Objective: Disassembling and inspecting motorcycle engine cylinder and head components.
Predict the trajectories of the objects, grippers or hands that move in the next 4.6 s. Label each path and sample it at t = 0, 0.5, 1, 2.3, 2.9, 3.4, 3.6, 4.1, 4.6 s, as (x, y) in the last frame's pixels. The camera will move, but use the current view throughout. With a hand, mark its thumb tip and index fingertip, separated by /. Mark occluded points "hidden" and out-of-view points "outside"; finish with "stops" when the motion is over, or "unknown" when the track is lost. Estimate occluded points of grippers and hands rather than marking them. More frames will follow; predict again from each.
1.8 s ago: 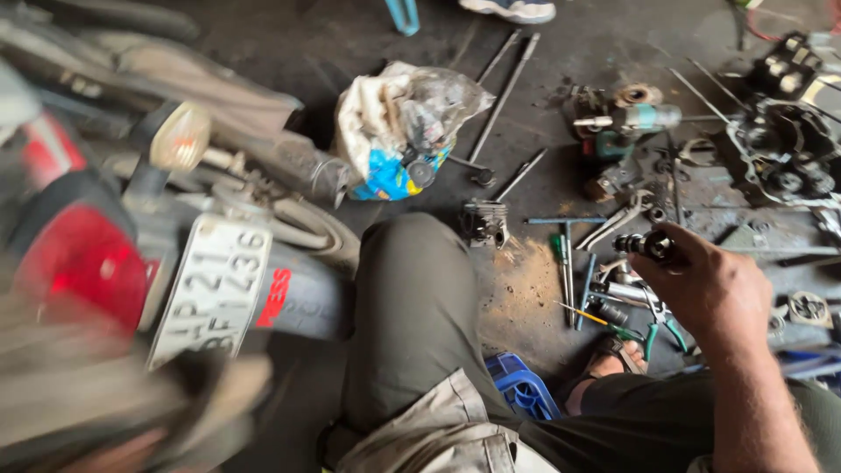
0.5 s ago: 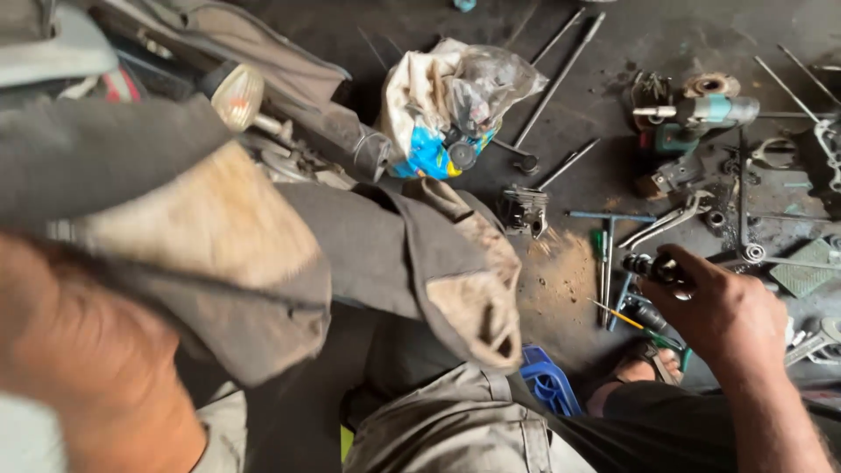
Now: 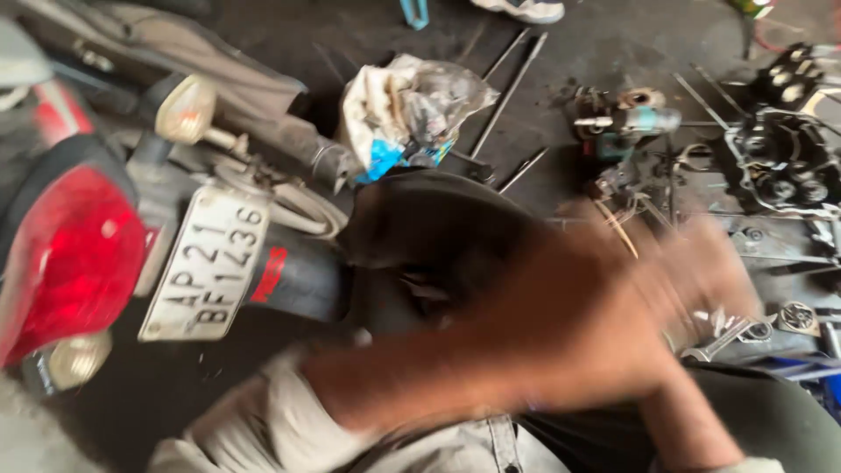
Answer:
metal camshaft with bearings: hidden hidden hidden (549, 231) (544, 278) hidden hidden hidden (543, 261)
grey cloth rag: (453, 236) (561, 290) (588, 310) (540, 248) (551, 271) (561, 265) (554, 266) (551, 271) (550, 259)
left hand: (693, 317)/(698, 281) outside (599, 284)/(593, 258) (570, 224)/(577, 203) (555, 263)/(559, 228) (555, 255)/(575, 208) (561, 265)/(577, 219) (552, 236)/(538, 256) (553, 209)/(572, 212)
right hand: (564, 304)/(559, 263) (572, 295)/(566, 266) (611, 298)/(606, 268) (552, 265)/(561, 238) (609, 241)/(611, 223) (620, 284)/(616, 270) (576, 283)/(586, 259) (574, 279)/(575, 270) (575, 270)/(575, 248)

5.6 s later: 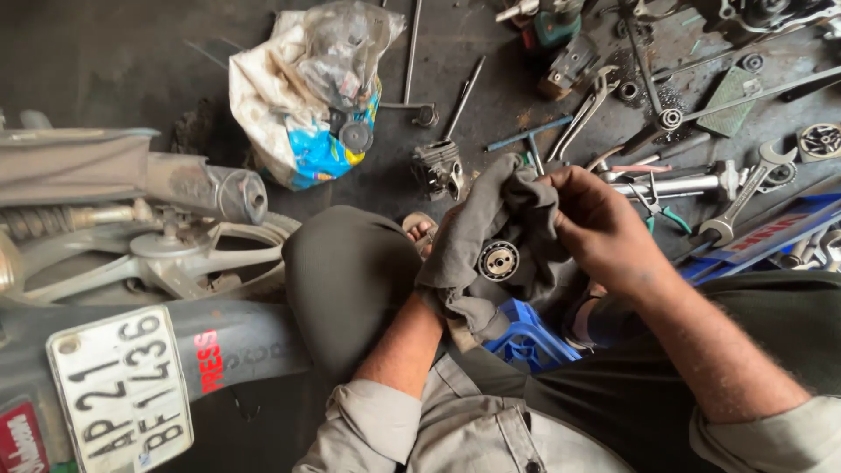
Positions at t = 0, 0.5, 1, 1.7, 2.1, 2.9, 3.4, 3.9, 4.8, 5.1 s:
metal camshaft with bearings: (498, 260) (499, 256) (500, 253) hidden hidden hidden hidden (500, 243) (523, 203) (569, 177)
grey cloth rag: (493, 246) (480, 247) (488, 244) (488, 242) (496, 249) (510, 242) (499, 237) (491, 240) (425, 213) (173, 307)
left hand: (493, 183)/(519, 166) (484, 176)/(507, 179) (489, 163)/(519, 180) (475, 193)/(496, 199) (484, 196)/(500, 204) (484, 196)/(502, 211) (471, 193)/(486, 205) (461, 198)/(478, 198) (346, 195)/(392, 170) (119, 333)/(171, 264)
right hand: (543, 216)/(536, 195) (506, 271)/(503, 217) (530, 239)/(522, 213) (527, 254)/(519, 228) (537, 260)/(525, 227) (545, 253)/(532, 220) (537, 254)/(524, 211) (533, 216)/(523, 185) (517, 231)/(510, 191) (586, 188)/(569, 154)

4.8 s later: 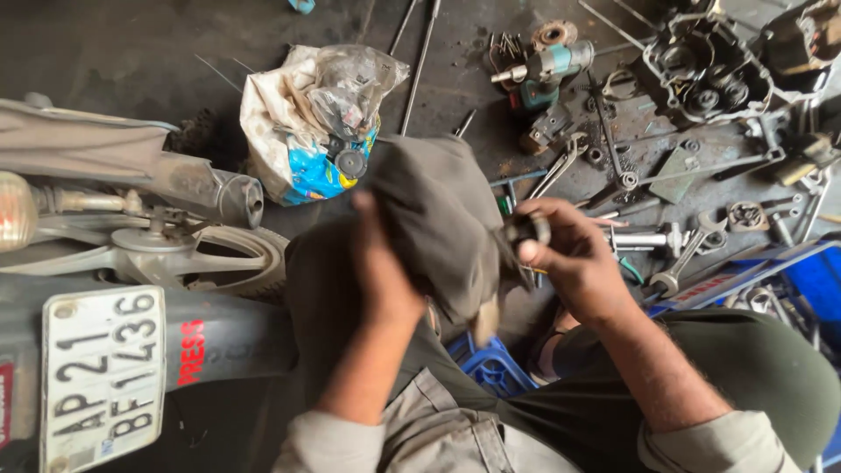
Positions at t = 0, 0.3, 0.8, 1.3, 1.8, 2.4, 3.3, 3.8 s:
metal camshaft with bearings: (526, 233) (570, 214) (572, 219) (546, 216) (574, 207) (535, 169) (544, 239) (521, 227)
grey cloth rag: (434, 230) (185, 288) hidden hidden hidden hidden hidden hidden
left hand: (364, 204)/(406, 187) (134, 305)/(187, 246) unknown
right hand: (518, 257)/(514, 220) (585, 225)/(571, 193) (581, 235)/(583, 196) (576, 222)/(566, 212) (593, 196)/(564, 192) (577, 196)/(574, 188) (633, 189)/(580, 188) (596, 211)/(571, 196)

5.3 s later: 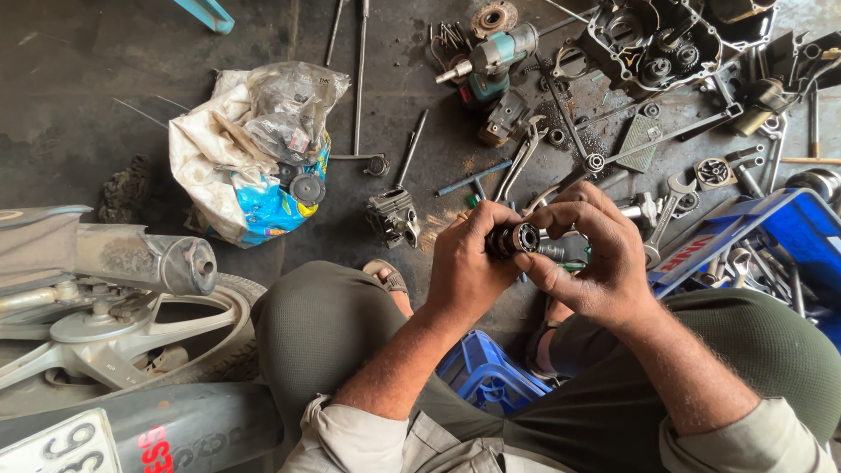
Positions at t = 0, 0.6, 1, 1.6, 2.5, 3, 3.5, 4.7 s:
metal camshaft with bearings: (514, 239) (513, 240) (512, 239) (520, 236) (535, 207) (542, 215) (540, 218) (503, 216)
left hand: (541, 247)/(512, 219) (547, 250)/(512, 221) (530, 242)/(509, 221) (539, 248)/(518, 217) (520, 235)/(511, 177) (527, 246)/(517, 187) (527, 244)/(513, 189) (498, 214)/(496, 204)
right hand: (524, 265)/(540, 225) (523, 265)/(544, 230) (516, 267)/(530, 220) (523, 258)/(544, 221) (555, 226)/(560, 190) (542, 238)/(545, 200) (539, 243)/(542, 204) (534, 249)/(538, 204)

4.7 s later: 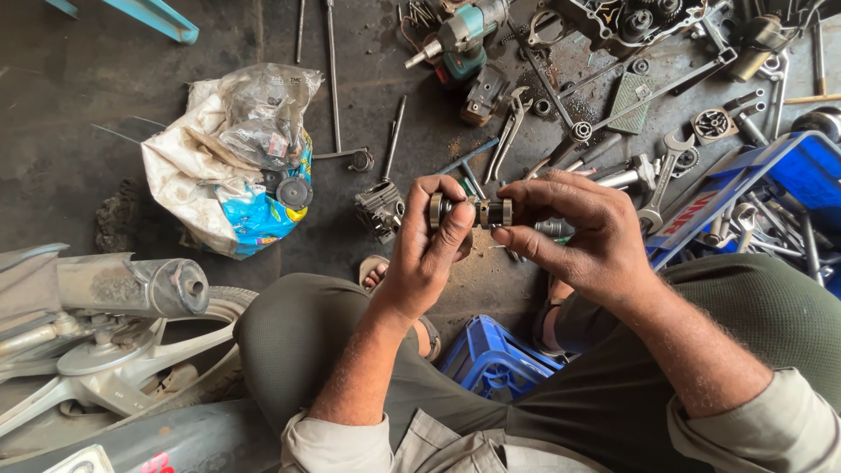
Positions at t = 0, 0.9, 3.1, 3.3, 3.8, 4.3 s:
metal camshaft with bearings: (470, 212) (470, 212) (449, 239) (449, 227) (439, 208) (445, 211)
left hand: (464, 211)/(463, 200) (465, 211)/(462, 200) (427, 301)/(434, 280) (438, 221)/(436, 211) (435, 201)/(432, 199) (441, 203)/(438, 201)
right hand: (505, 243)/(505, 196) (505, 243)/(503, 197) (515, 280)/(492, 256) (517, 226)/(511, 241) (505, 210)/(489, 185) (463, 238)/(469, 168)

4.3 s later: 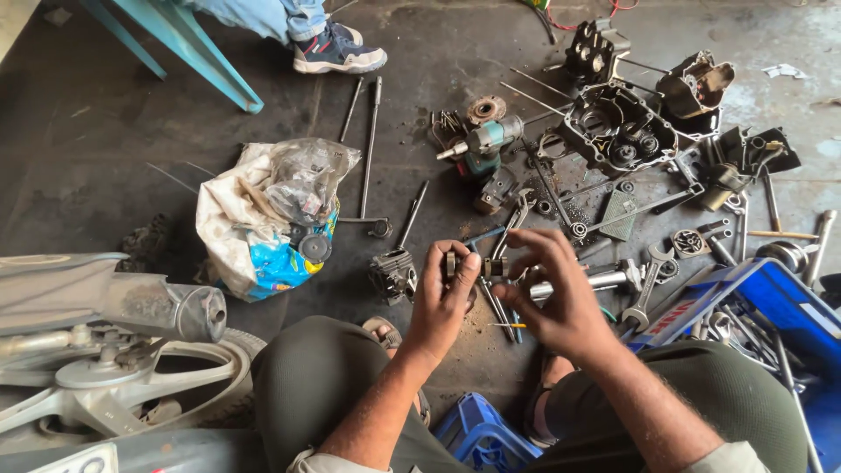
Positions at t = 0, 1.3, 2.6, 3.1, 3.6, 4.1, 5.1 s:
metal camshaft with bearings: (476, 267) (476, 266) (474, 262) (502, 260) (504, 261) (501, 260) (468, 318)
left hand: (475, 259)/(470, 258) (478, 259)/(475, 258) (475, 256)/(469, 256) (499, 273)/(482, 228) (501, 281)/(486, 238) (501, 280)/(484, 243) (445, 238)/(441, 230)
right hand: (496, 288)/(506, 232) (517, 270)/(514, 235) (528, 253)/(522, 231) (509, 274)/(503, 248) (512, 279)/(506, 249) (512, 277)/(506, 249) (458, 335)/(461, 313)

